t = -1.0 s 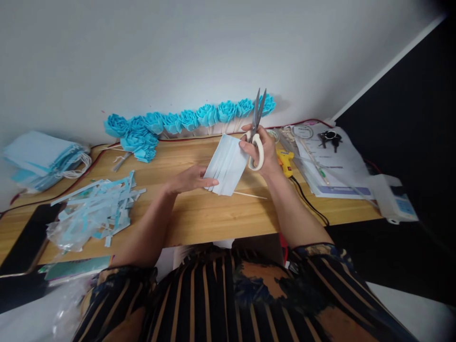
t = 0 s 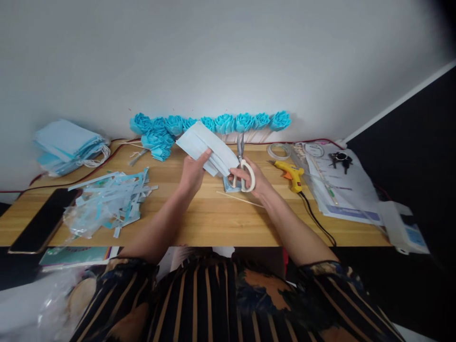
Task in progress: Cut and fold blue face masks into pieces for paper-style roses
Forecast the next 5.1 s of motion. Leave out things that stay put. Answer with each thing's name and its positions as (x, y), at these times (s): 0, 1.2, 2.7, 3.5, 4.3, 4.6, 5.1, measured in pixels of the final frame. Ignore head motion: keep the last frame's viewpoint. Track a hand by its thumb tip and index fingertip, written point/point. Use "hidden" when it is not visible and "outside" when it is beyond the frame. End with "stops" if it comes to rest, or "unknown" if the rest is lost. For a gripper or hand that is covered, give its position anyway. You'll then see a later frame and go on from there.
white-handled scissors: (242, 164) (241, 166) (236, 173) stops
light blue face mask: (207, 149) (209, 148) (194, 136) stops
left hand: (213, 149)/(209, 146) (218, 153)/(217, 151) (206, 146)/(201, 143) stops
right hand: (229, 169)/(234, 162) (225, 171)/(233, 163) (227, 176)/(220, 169) stops

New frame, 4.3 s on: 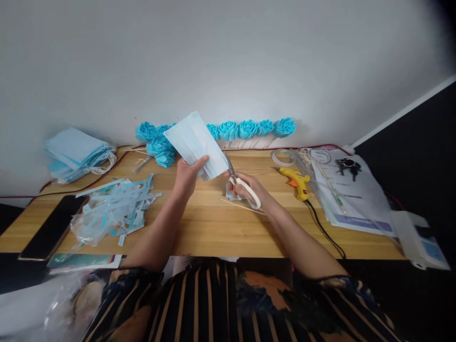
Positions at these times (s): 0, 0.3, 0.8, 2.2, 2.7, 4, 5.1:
light blue face mask: (196, 145) (196, 145) (197, 146) (196, 146) (197, 146) (209, 152) (208, 152)
left hand: (208, 156)/(203, 152) (209, 156)/(204, 153) (209, 157)/(204, 153) (208, 156)/(204, 153) (208, 156)/(204, 152) (223, 167)/(216, 162) (223, 165)/(216, 158)
right hand: (231, 185)/(223, 178) (231, 184)/(223, 178) (231, 184)/(224, 178) (228, 188)/(223, 179) (228, 189)/(222, 178) (230, 185)/(229, 161) (231, 183)/(229, 162)

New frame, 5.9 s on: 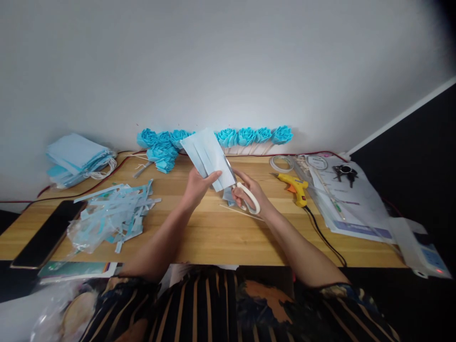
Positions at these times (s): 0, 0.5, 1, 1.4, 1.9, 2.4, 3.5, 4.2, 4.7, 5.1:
light blue face mask: (208, 159) (208, 159) (207, 159) (213, 164) (216, 163) (220, 166) (218, 166) stops
left hand: (223, 172)/(215, 163) (222, 171)/(215, 164) (218, 168)/(212, 161) (223, 174)/(216, 165) (223, 174)/(215, 163) (227, 177)/(218, 164) (225, 173)/(223, 173) (226, 172)/(223, 172) (225, 172)/(222, 172) (222, 169)/(219, 168)

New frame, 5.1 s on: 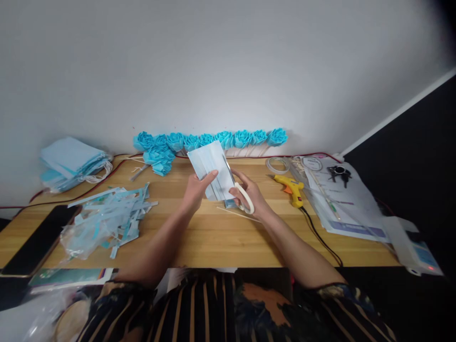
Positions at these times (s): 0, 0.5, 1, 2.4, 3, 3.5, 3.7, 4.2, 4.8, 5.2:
light blue face mask: (212, 170) (218, 177) (220, 177) (220, 177) (219, 182) (224, 186) (224, 186) (223, 186) (221, 186) (219, 184)
left hand: (218, 171)/(216, 170) (226, 178)/(221, 177) (225, 176)/(222, 177) (225, 177)/(222, 175) (224, 176)/(220, 175) (228, 180)/(223, 180) (227, 180)/(223, 179) (227, 180)/(222, 180) (226, 179)/(222, 180) (224, 178)/(220, 177)
right hand: (226, 189)/(227, 170) (231, 187)/(226, 169) (233, 185)/(228, 168) (231, 185)/(229, 169) (233, 185)/(227, 169) (234, 183)/(228, 168) (234, 183)/(229, 168) (232, 184)/(230, 169) (231, 185)/(231, 168) (233, 182)/(233, 167)

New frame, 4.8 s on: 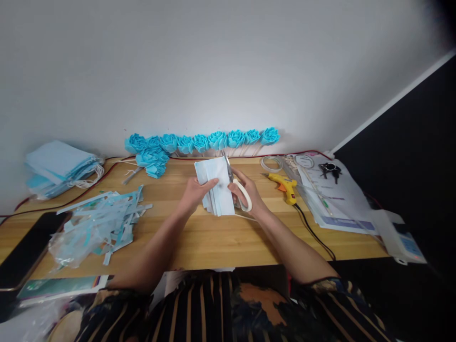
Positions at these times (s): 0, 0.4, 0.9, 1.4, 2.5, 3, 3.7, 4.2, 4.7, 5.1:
white-handled scissors: (235, 184) (237, 183) (238, 185) (232, 187) (223, 191) (223, 191) (223, 193) (240, 181) (260, 189) (261, 197)
light blue face mask: (216, 186) (214, 185) (197, 165) (194, 162) (180, 160) (186, 162) (162, 161) (170, 161) stops
left hand: (220, 179)/(216, 180) (218, 178)/(215, 178) (186, 162)/(196, 157) (200, 167)/(206, 166) (189, 160)/(182, 148) (202, 167)/(200, 178) (180, 158)/(179, 171) (186, 161)/(185, 172) (188, 161)/(184, 167) (188, 161)/(185, 167)
right hand: (225, 185)/(225, 168) (227, 182)/(227, 167) (228, 178)/(227, 169) (221, 186)/(223, 170) (217, 192)/(218, 173) (217, 193)/(218, 171) (221, 195)/(219, 172) (244, 175)/(227, 166) (257, 191)/(254, 182) (233, 194)/(227, 191)

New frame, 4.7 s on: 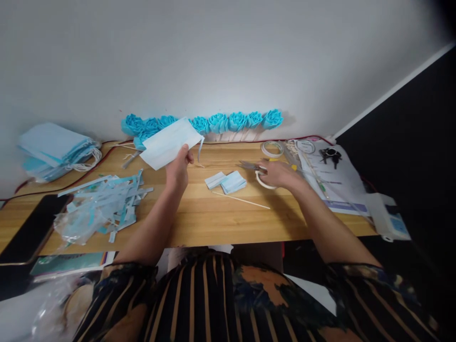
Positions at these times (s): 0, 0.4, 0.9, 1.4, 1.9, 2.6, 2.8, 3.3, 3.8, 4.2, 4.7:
small cut mask piece: (215, 180) (215, 180) (216, 172) (229, 182) hidden hidden hidden hidden hidden hidden hidden
small stack of cut mask pieces: (233, 182) (233, 182) (233, 182) (233, 182) (230, 183) (227, 180) (228, 180) (228, 181) (229, 180) (229, 174) (227, 172)
right hand: (258, 175)/(255, 166) (234, 177)/(228, 175) (232, 169)/(229, 171) (243, 181)/(238, 184) (243, 188)/(238, 184) (233, 188)/(230, 183) (236, 173)/(232, 172) (232, 183)/(228, 178) (234, 181)/(225, 175) (229, 176)/(231, 169) (230, 175)/(231, 168)

